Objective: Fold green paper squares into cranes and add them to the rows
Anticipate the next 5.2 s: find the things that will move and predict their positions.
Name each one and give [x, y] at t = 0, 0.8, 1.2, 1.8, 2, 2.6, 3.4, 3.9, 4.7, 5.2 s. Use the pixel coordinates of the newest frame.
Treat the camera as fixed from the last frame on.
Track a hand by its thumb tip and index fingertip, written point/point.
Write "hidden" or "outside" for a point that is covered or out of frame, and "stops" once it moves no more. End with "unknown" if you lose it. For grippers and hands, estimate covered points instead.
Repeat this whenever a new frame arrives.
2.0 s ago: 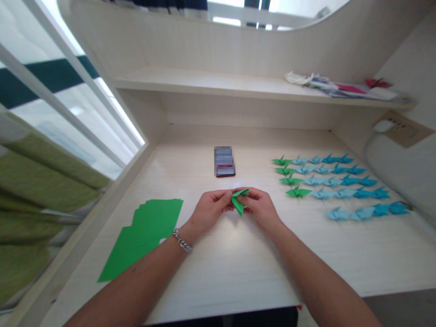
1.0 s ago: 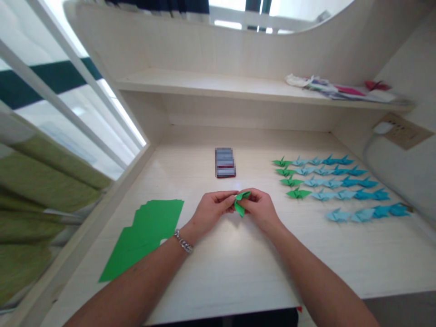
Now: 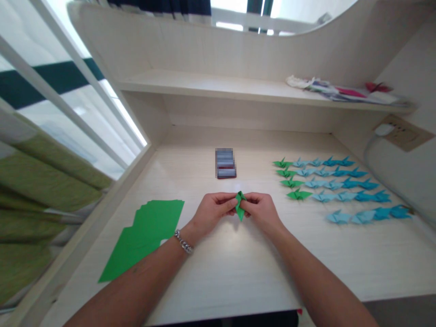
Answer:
green folded paper crane: [240, 205] [236, 203] [236, 203] [236, 203] [236, 204] [235, 206] [235, 206] [236, 210] [235, 212] [234, 215]
left hand: [238, 203]/[241, 195] [238, 202]/[239, 199] [238, 203]/[238, 200] [238, 205]/[238, 200] [238, 206]/[238, 199] [237, 206]/[237, 203] [237, 203]/[235, 202] [239, 205]/[238, 206] stops

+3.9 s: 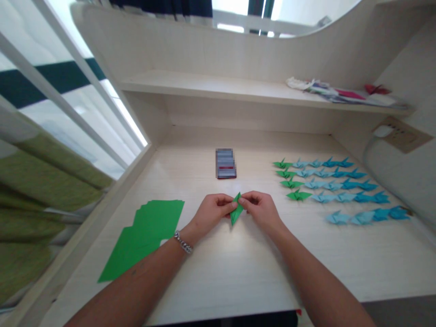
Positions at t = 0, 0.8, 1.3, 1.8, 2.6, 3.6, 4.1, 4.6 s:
green folded paper crane: [236, 210] [235, 213] [234, 215] [233, 218] [234, 220] [235, 221] [236, 222] [238, 217]

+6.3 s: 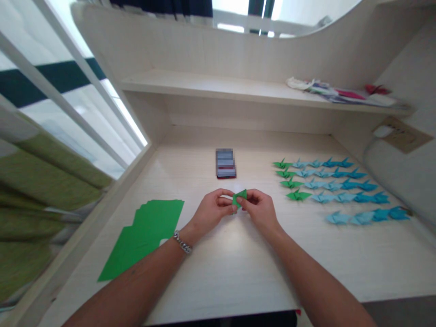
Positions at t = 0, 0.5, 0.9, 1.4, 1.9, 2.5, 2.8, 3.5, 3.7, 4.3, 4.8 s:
left hand: [238, 209]/[234, 197] [237, 205]/[234, 199] [236, 200]/[235, 197] [239, 205]/[237, 195] [238, 207]/[238, 196] [236, 206]/[236, 192] [235, 201]/[233, 195] [235, 202]/[231, 195] [237, 202]/[235, 197] [237, 206]/[237, 211] [235, 201]/[234, 205]

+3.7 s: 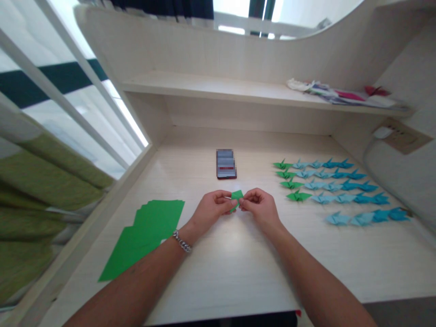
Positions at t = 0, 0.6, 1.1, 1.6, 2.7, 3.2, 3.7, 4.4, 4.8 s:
green folded paper crane: [236, 199] [242, 203] [239, 199] [239, 197] [238, 199] [231, 197] stops
left hand: [238, 203]/[236, 198] [238, 207]/[237, 211] [235, 202]/[235, 205] [236, 201]/[234, 209] [238, 199]/[235, 204] [229, 198]/[225, 191] [227, 194]/[226, 194] stops
right hand: [239, 201]/[245, 200] [237, 201]/[238, 204] [237, 201]/[238, 203] [235, 202]/[240, 202] [236, 191]/[237, 196] [236, 194]/[235, 192] [231, 198]/[231, 195] [230, 202]/[228, 195] [234, 199]/[229, 199]

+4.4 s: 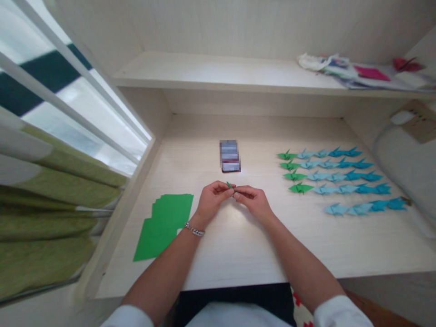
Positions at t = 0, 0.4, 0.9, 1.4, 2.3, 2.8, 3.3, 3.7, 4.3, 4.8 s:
green folded paper crane: [231, 188] [233, 190] [233, 188] [234, 189] [234, 189] [233, 188] [234, 187] [234, 187] [234, 191] [236, 196]

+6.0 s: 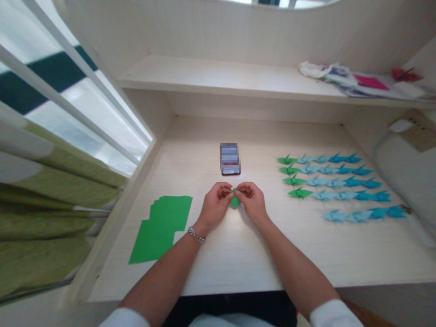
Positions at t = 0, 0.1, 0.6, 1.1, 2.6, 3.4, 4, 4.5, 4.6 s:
green folded paper crane: [234, 200] [235, 200] [237, 203] [233, 201] [231, 201] [234, 197] [237, 199] [235, 190] [235, 190]
left hand: [234, 195]/[232, 188] [234, 195]/[231, 187] [236, 199]/[233, 189] [234, 195]/[231, 189] [234, 194]/[233, 196] [235, 198]/[235, 197] [239, 202]/[236, 197] [235, 196]/[231, 187] [235, 196]/[231, 187]
right hand: [236, 193]/[239, 188] [236, 192]/[239, 188] [236, 192]/[242, 189] [235, 197]/[234, 197] [232, 209]/[233, 200] [235, 195]/[236, 199] [240, 191]/[238, 192] [239, 193]/[238, 185] [239, 194]/[238, 185]

